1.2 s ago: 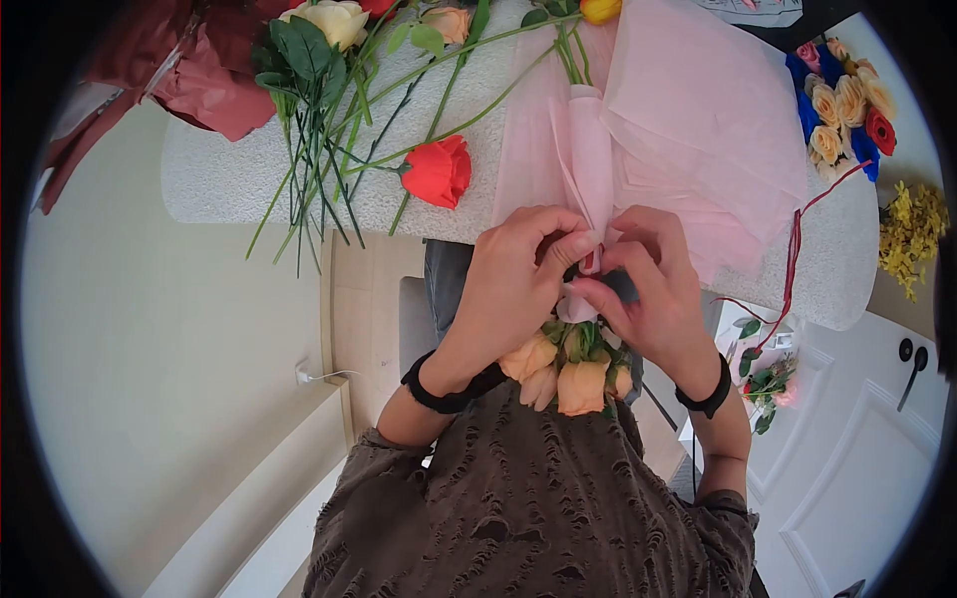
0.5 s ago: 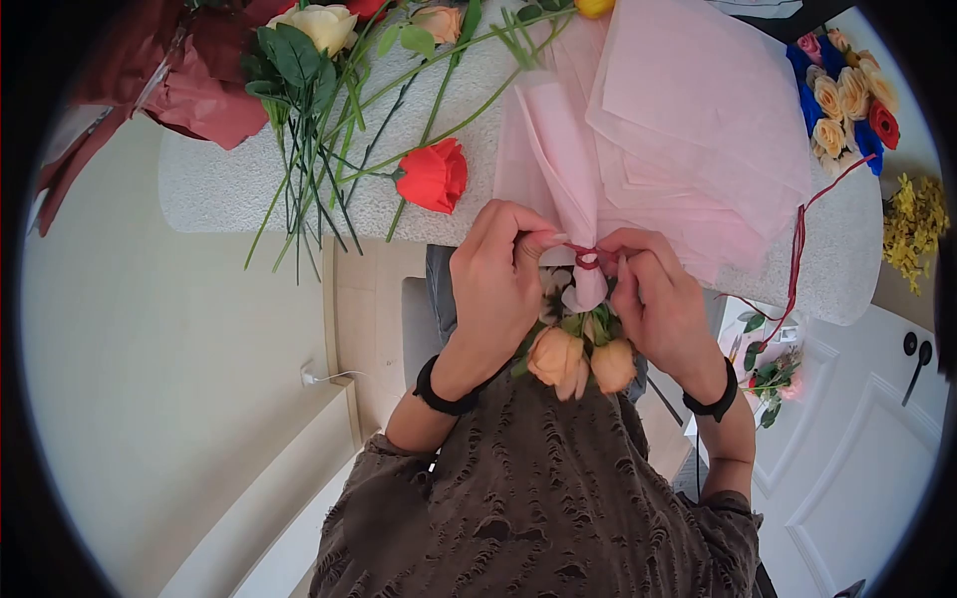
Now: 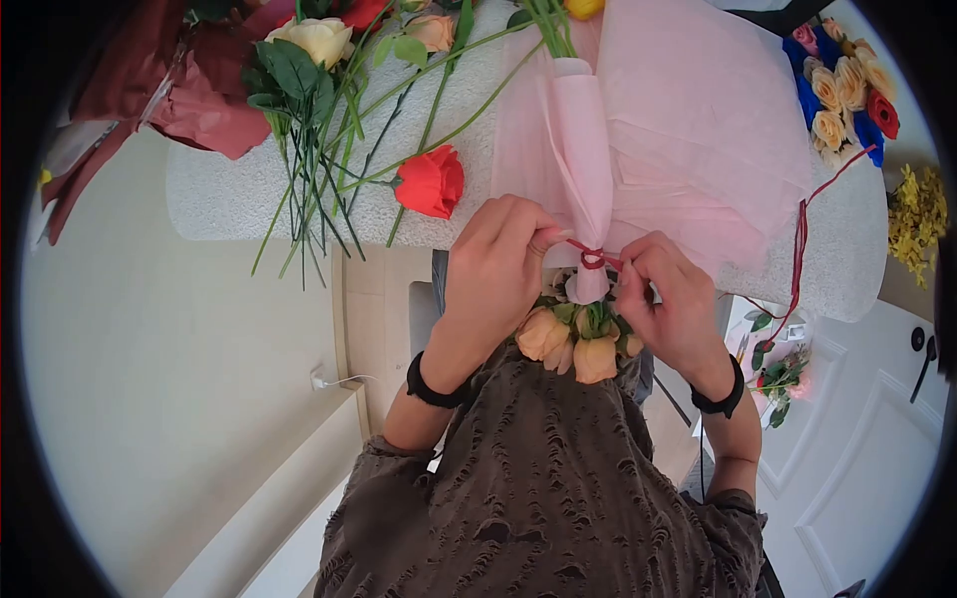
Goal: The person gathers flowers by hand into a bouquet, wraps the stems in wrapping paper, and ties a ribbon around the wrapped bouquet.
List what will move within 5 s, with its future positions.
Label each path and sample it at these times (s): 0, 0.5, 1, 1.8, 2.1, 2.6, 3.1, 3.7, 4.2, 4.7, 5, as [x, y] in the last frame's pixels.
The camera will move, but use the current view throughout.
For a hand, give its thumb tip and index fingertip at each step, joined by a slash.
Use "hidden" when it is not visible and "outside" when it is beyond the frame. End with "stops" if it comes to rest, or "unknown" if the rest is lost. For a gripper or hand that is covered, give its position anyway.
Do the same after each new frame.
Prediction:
peach rose bouquet wrapped in pink paper: [589, 281] [580, 277] [537, 258] [561, 286] [714, 305] hidden [851, 102] [921, 292] hidden [923, 183] [915, 192]
short dark red ribbon: [592, 259] [584, 250] [535, 225] [558, 249] [674, 18] hidden hidden hidden hidden hidden hidden
left hand: [550, 224]/[537, 229] [534, 203]/[529, 208] [498, 182]/[494, 185] [506, 202]/[554, 196] [572, 22]/outside [870, 197]/[860, 59] unknown
right hand: [626, 272]/[631, 269] [616, 293]/[624, 279] [675, 291]/[685, 284] [743, 267]/[744, 244] [803, 280]/[831, 235] [827, 277]/[877, 202] [847, 270]/[886, 236] [847, 343]/[904, 303] unknown

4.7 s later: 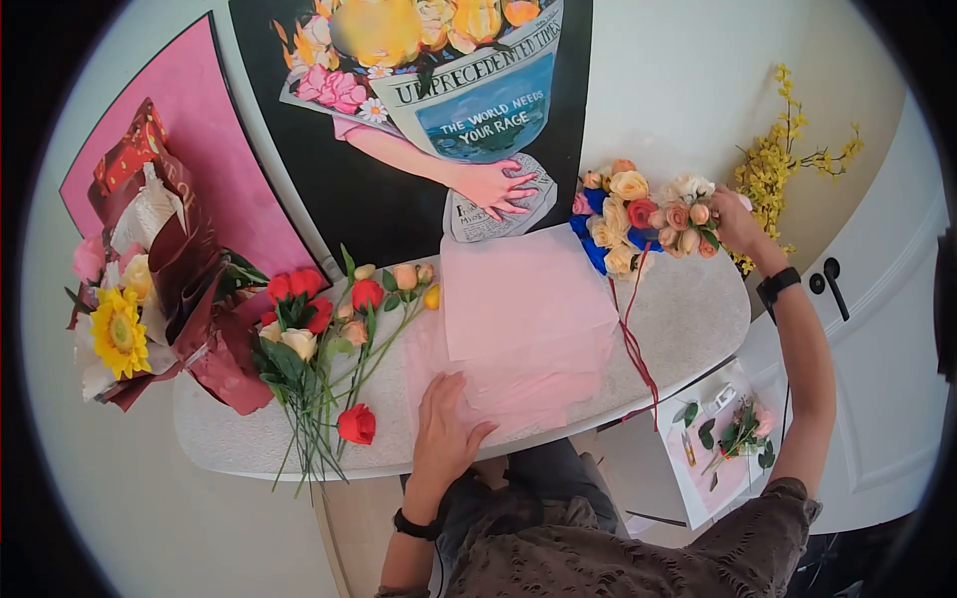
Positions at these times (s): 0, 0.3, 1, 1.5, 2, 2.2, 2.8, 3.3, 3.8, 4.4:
peach rose bouquet wrapped in pink paper: [689, 218] [695, 229] [676, 266] [655, 280] stops
left hand: [490, 425]/[462, 380] [495, 422]/[465, 380] [494, 423]/[470, 380] [495, 422]/[470, 384] [493, 422]/[470, 388] [491, 421]/[470, 390] [489, 420]/[468, 390] [488, 419]/[468, 389] [481, 417]/[466, 394] [473, 411]/[461, 396]
right hand: [702, 223]/[705, 212] [703, 236]/[696, 223] [684, 264]/[677, 255] [674, 283]/[673, 278] [671, 282]/[665, 256] [689, 281]/[687, 256] [628, 356]/[643, 344] [631, 364]/[635, 354] [591, 445]/[609, 422] [533, 419]/[530, 387]

